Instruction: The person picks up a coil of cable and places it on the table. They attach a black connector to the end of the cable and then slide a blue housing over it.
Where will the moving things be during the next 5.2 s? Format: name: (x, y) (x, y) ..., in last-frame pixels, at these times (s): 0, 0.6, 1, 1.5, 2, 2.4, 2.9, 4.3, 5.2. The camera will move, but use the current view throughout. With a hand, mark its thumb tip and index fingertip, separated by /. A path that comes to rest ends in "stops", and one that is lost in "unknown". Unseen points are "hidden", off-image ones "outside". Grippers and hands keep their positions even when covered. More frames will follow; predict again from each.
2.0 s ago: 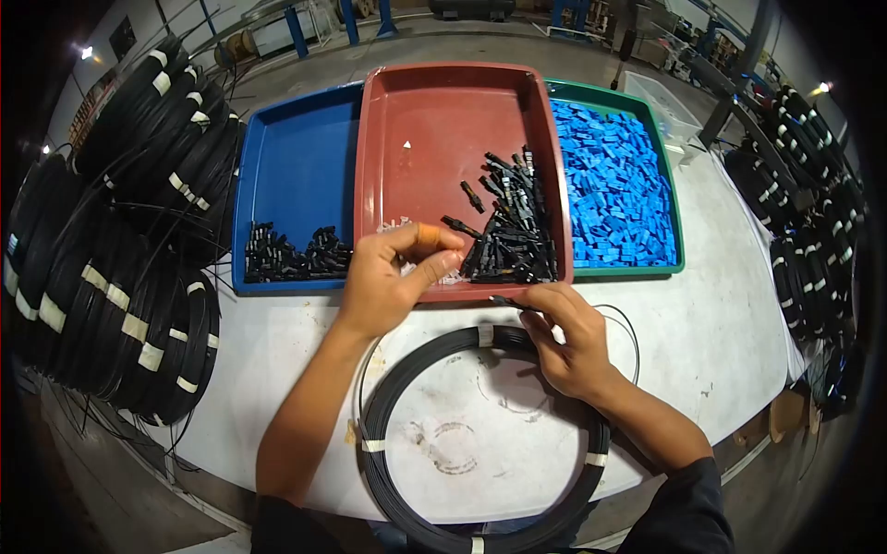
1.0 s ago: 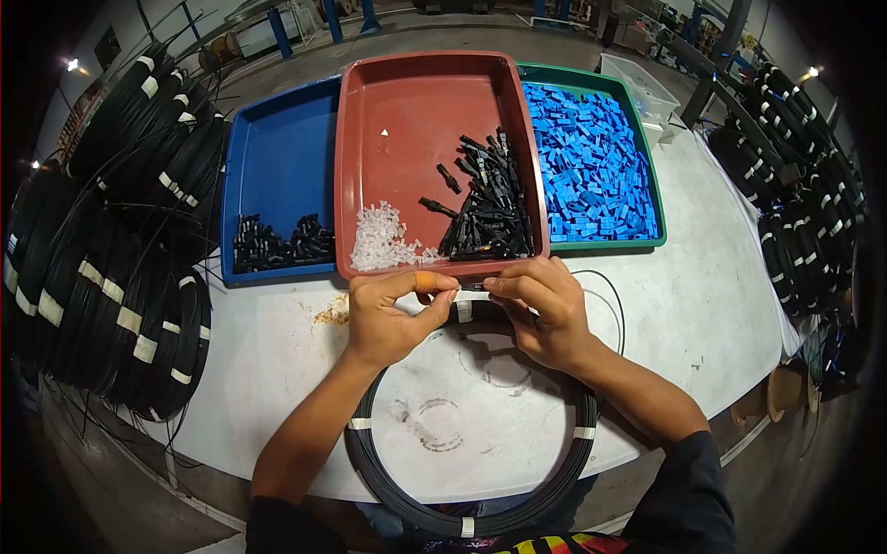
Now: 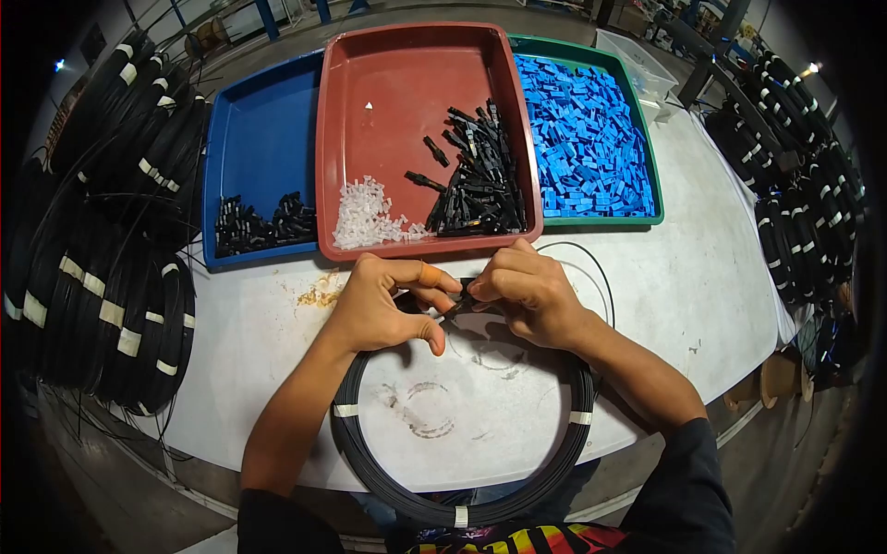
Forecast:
black connector: (462, 303) (460, 307) (459, 309) (461, 305) (448, 309) (435, 337) hidden (461, 293) (445, 293)
blue connector housing: hidden hidden hidden hidden hidden hidden hidden (418, 242) (419, 292)
left hand: (453, 351)/(450, 289) (453, 343)/(450, 297) (451, 337)/(451, 300) (449, 333)/(448, 304) (416, 332)/(435, 278) (452, 221)/(439, 202) (602, 183)/(610, 174) (433, 258)/(426, 235) (434, 306)/(431, 287)
right hand: (495, 307)/(485, 299) (496, 309)/(484, 302) (495, 315)/(486, 301) (493, 305)/(484, 296) (475, 317)/(465, 293) (470, 345)/(451, 324) (468, 350)/(458, 328) (477, 308)/(469, 299) (481, 319)/(455, 298)

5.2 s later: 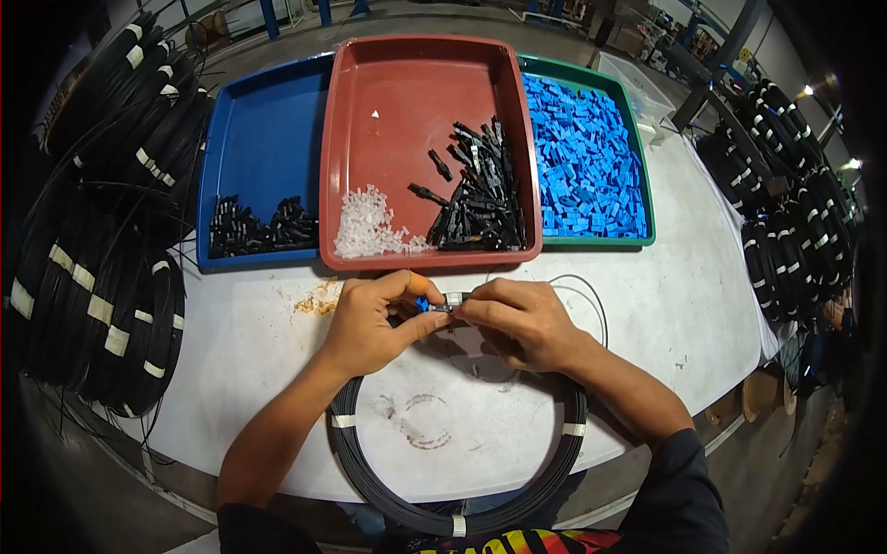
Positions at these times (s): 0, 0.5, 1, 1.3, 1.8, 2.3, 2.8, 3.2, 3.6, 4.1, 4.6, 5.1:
black connector: (449, 307) (448, 321) (449, 319) (450, 322) (450, 318) (479, 296) (464, 296) (465, 298) stops
blue connector housing: (423, 305) (429, 318) (428, 316) (432, 318) (431, 314) (425, 302) (427, 307) (426, 302) (427, 304) (429, 307) (444, 314) (436, 312)
left hand: (437, 319)/(435, 300) (440, 327)/(441, 308) (442, 327)/(444, 307) (443, 331)/(445, 309) (445, 329)/(446, 308) (434, 316)/(415, 298) (442, 316)/(428, 294) (436, 318)/(424, 290) (438, 319)/(416, 257) (441, 319)/(417, 261) (450, 332)/(444, 277) (441, 323)/(433, 274)
right hand: (482, 333)/(460, 313) (480, 348)/(452, 319) (475, 338)/(452, 315) (475, 341)/(450, 320) (476, 341)/(460, 324) (475, 310)/(488, 287) (485, 300)/(483, 290) (488, 307)/(489, 297) (483, 308)/(505, 239) (479, 312)/(490, 255) (470, 319)/(480, 295) (484, 309)/(486, 300)

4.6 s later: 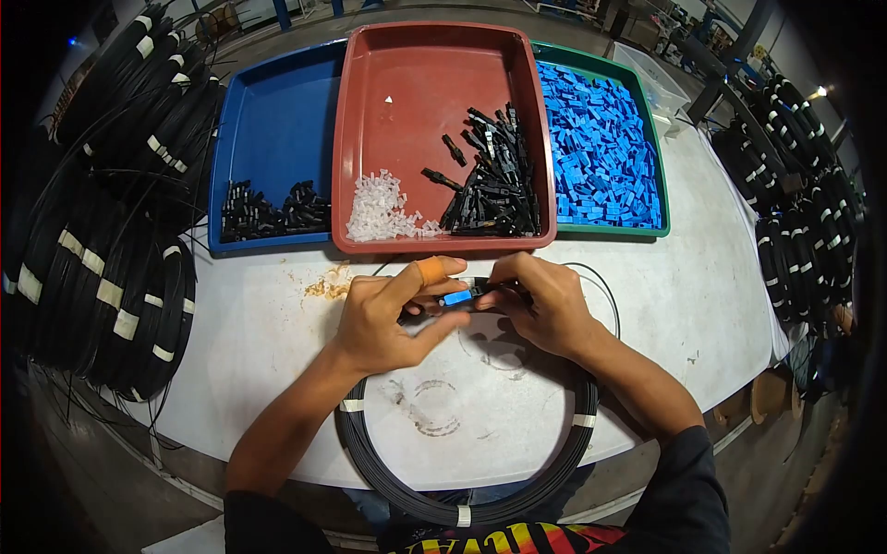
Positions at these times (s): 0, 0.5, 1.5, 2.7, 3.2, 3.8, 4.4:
black connector: (480, 291) (474, 288) (473, 308) stops
left hand: (462, 317)/(456, 260) (452, 307)/(446, 256) (455, 322)/(455, 283) (459, 318)/(461, 304) (457, 321)/(458, 314) (460, 320)/(459, 314) (463, 330)/(463, 324)
right hand: (483, 304)/(493, 279) (497, 294)/(499, 285) (500, 324)/(498, 313) (495, 320)/(491, 309) (496, 318)/(482, 303) (490, 316)/(481, 300) (485, 328)/(487, 315)

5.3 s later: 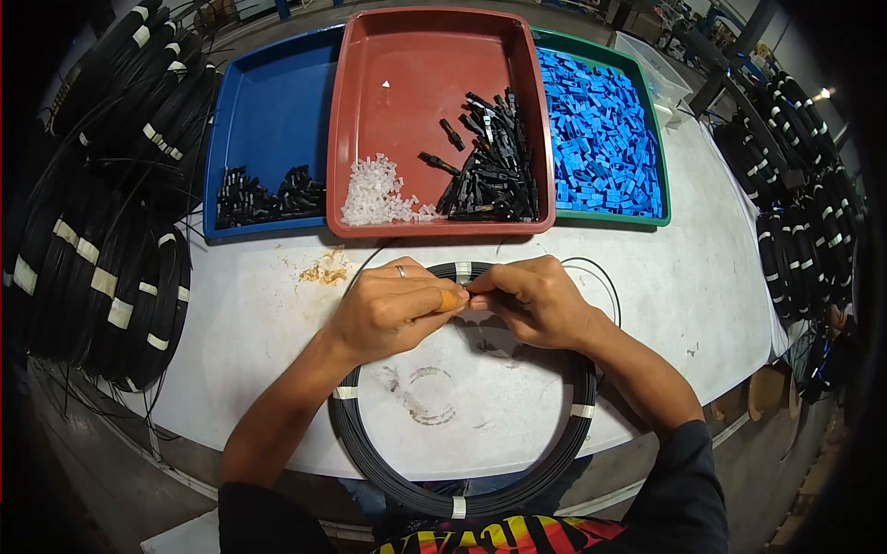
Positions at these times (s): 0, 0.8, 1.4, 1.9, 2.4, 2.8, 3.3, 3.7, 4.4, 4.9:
right hand: (482, 307)/(480, 293) (483, 306)/(478, 291) (485, 303)/(481, 286) (486, 308)/(475, 288) (482, 305)/(476, 289) (483, 302)/(475, 285) (478, 299)/(476, 281) (501, 313)/(480, 289) (488, 307)/(480, 290) (486, 303)/(478, 284)

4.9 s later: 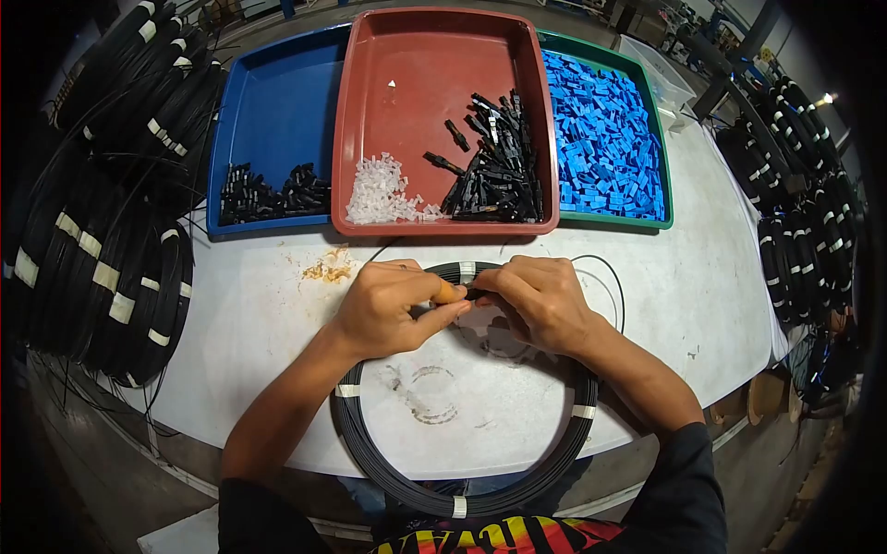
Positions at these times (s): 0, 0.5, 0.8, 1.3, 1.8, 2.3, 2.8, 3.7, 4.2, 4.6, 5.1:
right hand: (490, 303)/(482, 283) (506, 304)/(485, 285) (488, 301)/(481, 282) (502, 311)/(484, 290) (493, 301)/(488, 287) (494, 300)/(493, 292) (492, 303)/(493, 294) (504, 315)/(494, 299) (503, 313)/(492, 302) (490, 307)/(488, 292) (501, 305)/(497, 291)

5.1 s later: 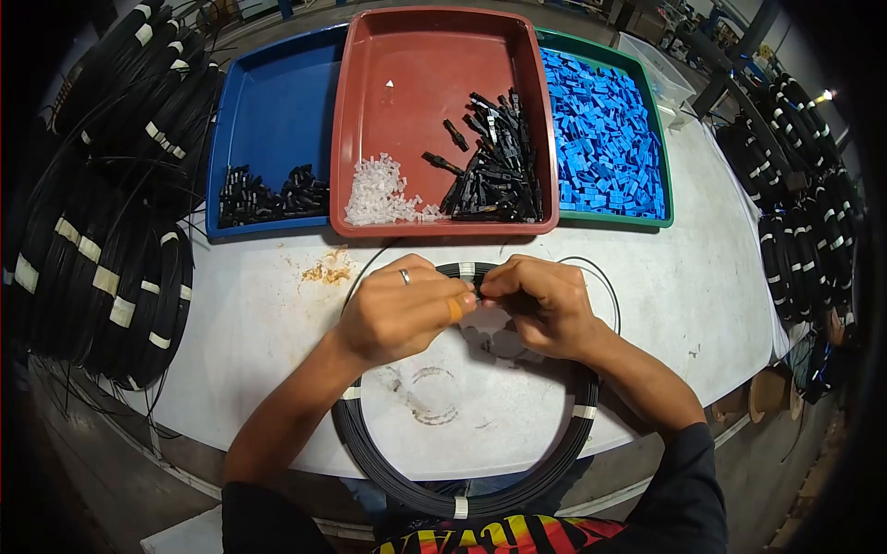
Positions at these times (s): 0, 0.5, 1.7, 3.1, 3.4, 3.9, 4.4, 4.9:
coil of black cable: (464, 392) hidden (475, 400) (454, 488) (452, 456) (460, 412) (477, 410) (470, 442)
black connector: (478, 294) (482, 291) (494, 288) hidden (612, 429) (612, 429) (612, 429) hidden
blue connector housing: hidden (453, 293) (463, 290) hidden (619, 444) (619, 444) (619, 444) hidden
left hand: (465, 308)/(462, 305) (465, 302)/(438, 197) (391, 332)/(342, 225) outside (412, 529)/(441, 541) (443, 493)/(471, 495) (485, 513)/(531, 508) (518, 550)/(559, 538)
right hand: (500, 306)/(497, 292) (486, 296)/(519, 243) (504, 275)/(504, 256) (496, 332)/(487, 277) (590, 371)/(560, 342) (675, 386)/(684, 325) (653, 248)/(652, 251) (482, 253)/(483, 260)

